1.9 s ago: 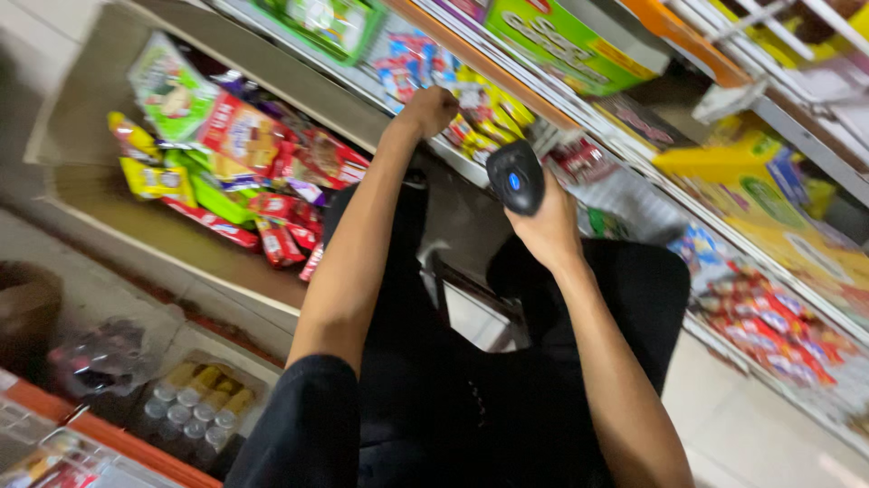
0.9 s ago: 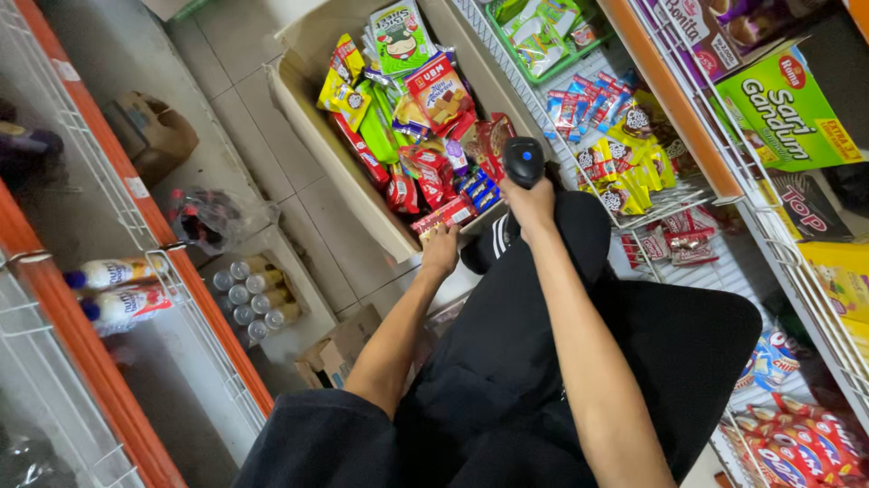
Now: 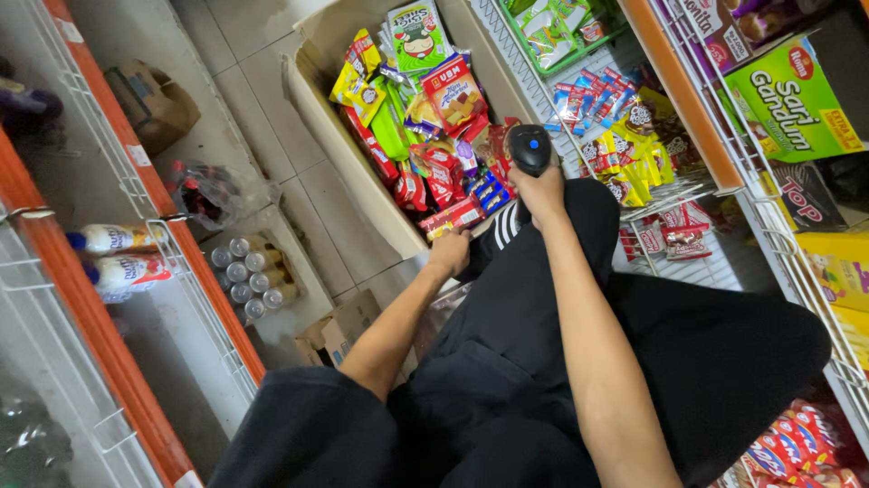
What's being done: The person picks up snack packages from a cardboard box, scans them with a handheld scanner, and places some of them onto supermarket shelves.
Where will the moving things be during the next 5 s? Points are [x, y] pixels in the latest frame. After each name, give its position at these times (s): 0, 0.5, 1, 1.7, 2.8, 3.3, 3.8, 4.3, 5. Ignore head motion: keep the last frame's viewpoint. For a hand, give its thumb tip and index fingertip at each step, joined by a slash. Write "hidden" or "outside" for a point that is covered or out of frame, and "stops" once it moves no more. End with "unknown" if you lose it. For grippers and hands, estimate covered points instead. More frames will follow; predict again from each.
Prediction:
black handheld barcode scanner: [530, 149] [497, 145] [481, 136] [479, 133] [483, 132] [478, 131] [480, 128] [561, 119] [742, 273]
large open cardboard box of snacks: [418, 125] [418, 106] stops
yellow snack packet: [358, 92] [358, 92] [358, 92] [360, 108] [388, 133] [392, 141] [425, 157] [527, 133] [698, 247]
left hand: [462, 248]/[465, 236] [419, 157]/[411, 148] [393, 132]/[386, 108] [392, 149]/[387, 143] [401, 158]/[368, 143] [408, 157]/[374, 158] [423, 164]/[407, 163] [499, 182]/[509, 122] [631, 223]/[634, 223]
right hand: [512, 171]/[516, 165] [487, 168]/[491, 163] [470, 158]/[474, 151] [469, 155]/[472, 151] [472, 154]/[475, 148] [469, 153]/[472, 146] [472, 154]/[475, 144] [529, 151]/[540, 125] [699, 267]/[718, 261]

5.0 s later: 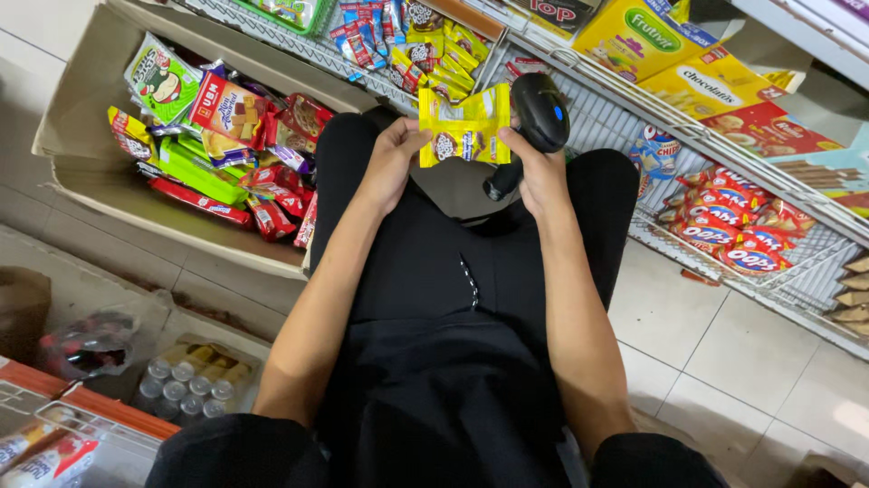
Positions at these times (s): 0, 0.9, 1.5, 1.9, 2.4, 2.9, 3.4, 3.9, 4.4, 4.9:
black handheld barcode scanner: [539, 115] [509, 112] [501, 116] [516, 102] [518, 102] [539, 104] [471, 148] [461, 165] [494, 121] [519, 111]
yellow snack packet: [464, 126] [436, 104] [425, 117] [443, 147] [438, 150] [449, 120] [400, 109] [401, 109] [419, 119] [440, 120]
left hand: [427, 134]/[431, 131] [401, 125]/[404, 115] [389, 121]/[391, 112] [408, 126]/[416, 129] [401, 121]/[402, 133] [423, 135]/[427, 118] [397, 118]/[395, 104] [390, 122]/[388, 120] [407, 126]/[403, 112] [424, 130]/[421, 123]
right hand: [503, 134]/[516, 117] [475, 147]/[484, 122] [472, 154]/[480, 126] [475, 132]/[491, 100] [477, 137]/[494, 99] [493, 123]/[511, 103] [469, 169]/[477, 138] [462, 189]/[472, 168] [456, 147]/[464, 126] [475, 145]/[494, 123]

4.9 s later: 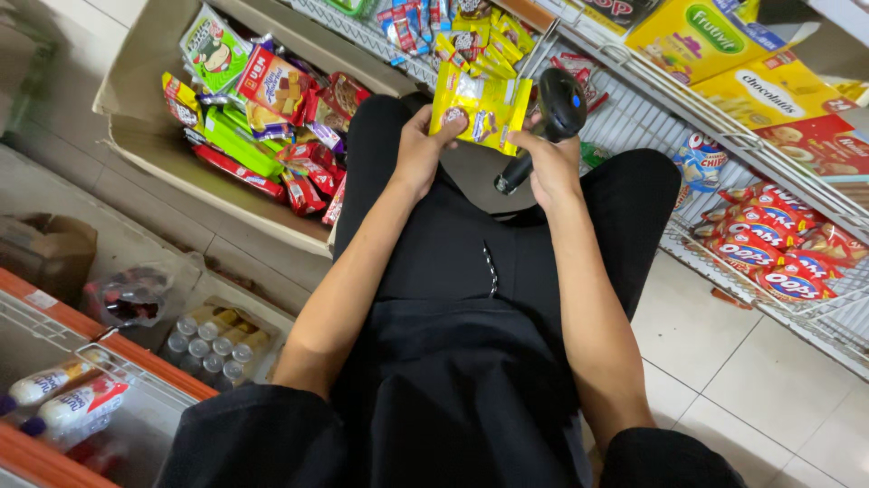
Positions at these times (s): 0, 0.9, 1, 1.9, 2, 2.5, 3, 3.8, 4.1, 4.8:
black handheld barcode scanner: [561, 106] [569, 80] [560, 81] [498, 64] [473, 32] [312, 83] [303, 88] [306, 90] [317, 93] [510, 79]
yellow snack packet: [479, 107] [422, 52] [437, 52] [446, 40] [446, 40] hidden hidden hidden hidden hidden
yellow snack packet with red stripe: [182, 100] [182, 100] [182, 100] [182, 100] [182, 100] [182, 100] [182, 100] [208, 118] [271, 136] [420, 107]
left hand: [462, 116]/[460, 109] [429, 55]/[415, 57] [437, 59]/[427, 58] [434, 33]/[428, 36] [386, 16]/[386, 18] [254, 124]/[234, 128] [244, 104]/[203, 82] [204, 144]/[198, 145] [262, 171]/[261, 168] [376, 100]/[384, 95]
right hand: [512, 136]/[534, 116] [525, 103]/[538, 94] [519, 105]/[533, 94] [464, 97]/[477, 72] [435, 68]/[454, 40] [295, 114]/[298, 102] [304, 119]/[304, 112] [303, 123]/[303, 118] [312, 126]/[311, 120] [470, 120]/[484, 85]

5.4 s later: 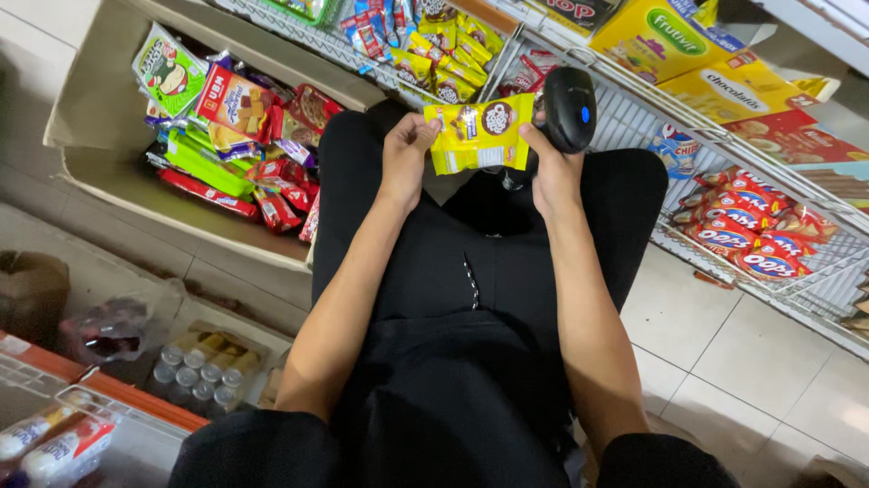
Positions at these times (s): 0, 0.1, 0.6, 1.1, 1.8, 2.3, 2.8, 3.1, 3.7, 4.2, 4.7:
black handheld barcode scanner: [568, 110] [562, 107] [483, 148] [473, 160] [513, 124] [524, 118] [532, 112] [526, 110] [537, 101] [530, 102] [521, 103]
yellow snack packet with red stripe: [478, 134] [475, 134] [437, 121] [441, 129] [462, 122] [470, 131] [437, 86] [448, 70] [460, 70] [465, 77] [466, 87]
left hand: [437, 121]/[444, 124] [432, 122]/[439, 125] [420, 117]/[420, 113] [423, 120]/[425, 115] [444, 129]/[445, 123] [465, 128]/[436, 92] [432, 95]/[424, 76] [445, 86]/[449, 65] [449, 86]/[454, 65] [460, 89]/[459, 69] [455, 110]/[458, 91]
right hand: [522, 132]/[542, 114] [520, 128]/[538, 111] [486, 164]/[496, 132] [483, 178]/[482, 146] [492, 130]/[489, 127] [494, 143]/[502, 125] [509, 139]/[526, 116] [507, 130]/[516, 117] [515, 119]/[524, 105] [508, 122]/[517, 107] [499, 120]/[506, 105]

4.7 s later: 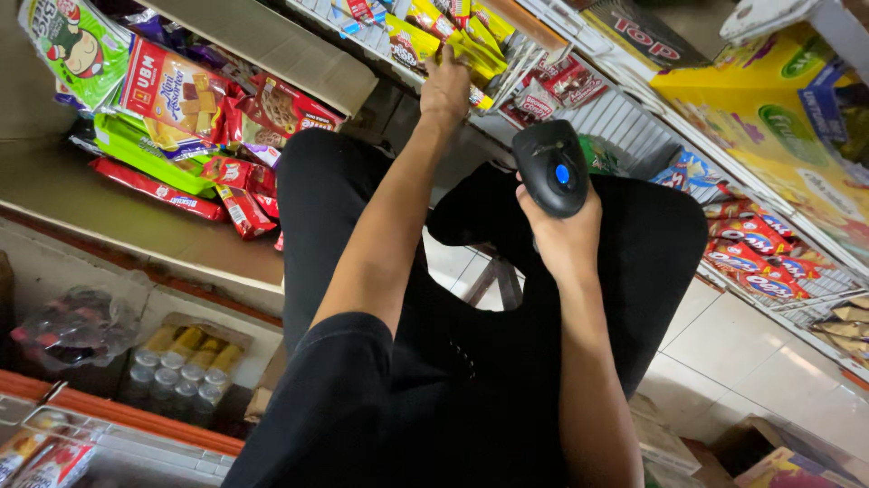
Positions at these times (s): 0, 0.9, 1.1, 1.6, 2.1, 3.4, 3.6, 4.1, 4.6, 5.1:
black handheld barcode scanner: [551, 168] [462, 161] [363, 132] [264, 149] [271, 145] [274, 127] [274, 128] [275, 128] [274, 127] [238, 141]
large open cardboard box of snacks: [149, 115] [149, 115] [149, 115] [149, 115] [149, 115] [149, 115] [149, 115] [149, 115] [133, 165] [67, 126]
yellow snack packet with red stripe: [474, 68] [451, 75] stops
red UBM biscuit packet: [174, 92] [174, 92] [174, 92] [174, 92] [174, 92] [209, 72] [210, 69] [209, 80] [160, 55] [160, 55]
small red cookie packet: [240, 174] [240, 174] [240, 174] [213, 200] [177, 222] outside stops
left hand: [456, 93]/[462, 68] [397, 27]/[394, 1] [263, 100]/[250, 92] [293, 198]/[257, 175] [271, 198]/[247, 191] [243, 117]/[260, 128] [231, 104]/[233, 120] [233, 123]/[218, 130] [317, 236]/[307, 212] [232, 218]/[225, 204]
right hand: [521, 186]/[532, 166] [428, 190]/[441, 171] [329, 168]/[348, 141] [255, 181]/[258, 173] [265, 178]/[268, 170] [261, 163]/[267, 150] [263, 164]/[267, 150] [261, 162]/[267, 148] [261, 159]/[266, 146] [221, 171]/[225, 152]

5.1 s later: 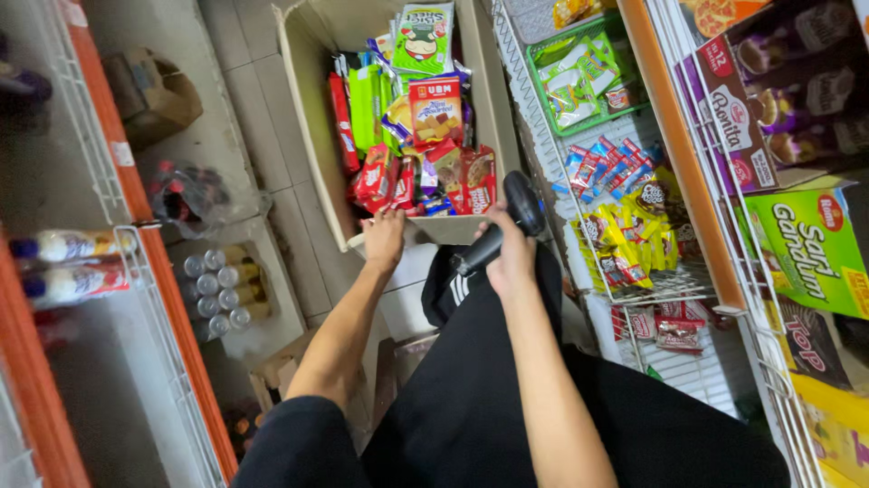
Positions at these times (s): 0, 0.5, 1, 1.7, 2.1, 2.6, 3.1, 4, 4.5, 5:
black handheld barcode scanner: [521, 206] [512, 158] [527, 185] [488, 83] [509, 56] [514, 27] outside outside outside [387, 177]
large open cardboard box of snacks: [405, 115] [392, 97] [408, 102] [363, 8] outside outside outside outside stops
left hand: [395, 229]/[399, 218] [390, 227]/[392, 197] [335, 214]/[333, 216] [305, 108]/[305, 121] [312, 40]/[316, 53] [321, 37]/[323, 49] outside/[309, 1] outside outside [372, 66]/[374, 82]
right hand: [494, 211]/[503, 204] [494, 173]/[503, 170] [500, 204]/[514, 199] [468, 103]/[477, 98] [484, 76]/[496, 68] [490, 45]/[503, 34] outside outside outside [358, 143]/[357, 158]

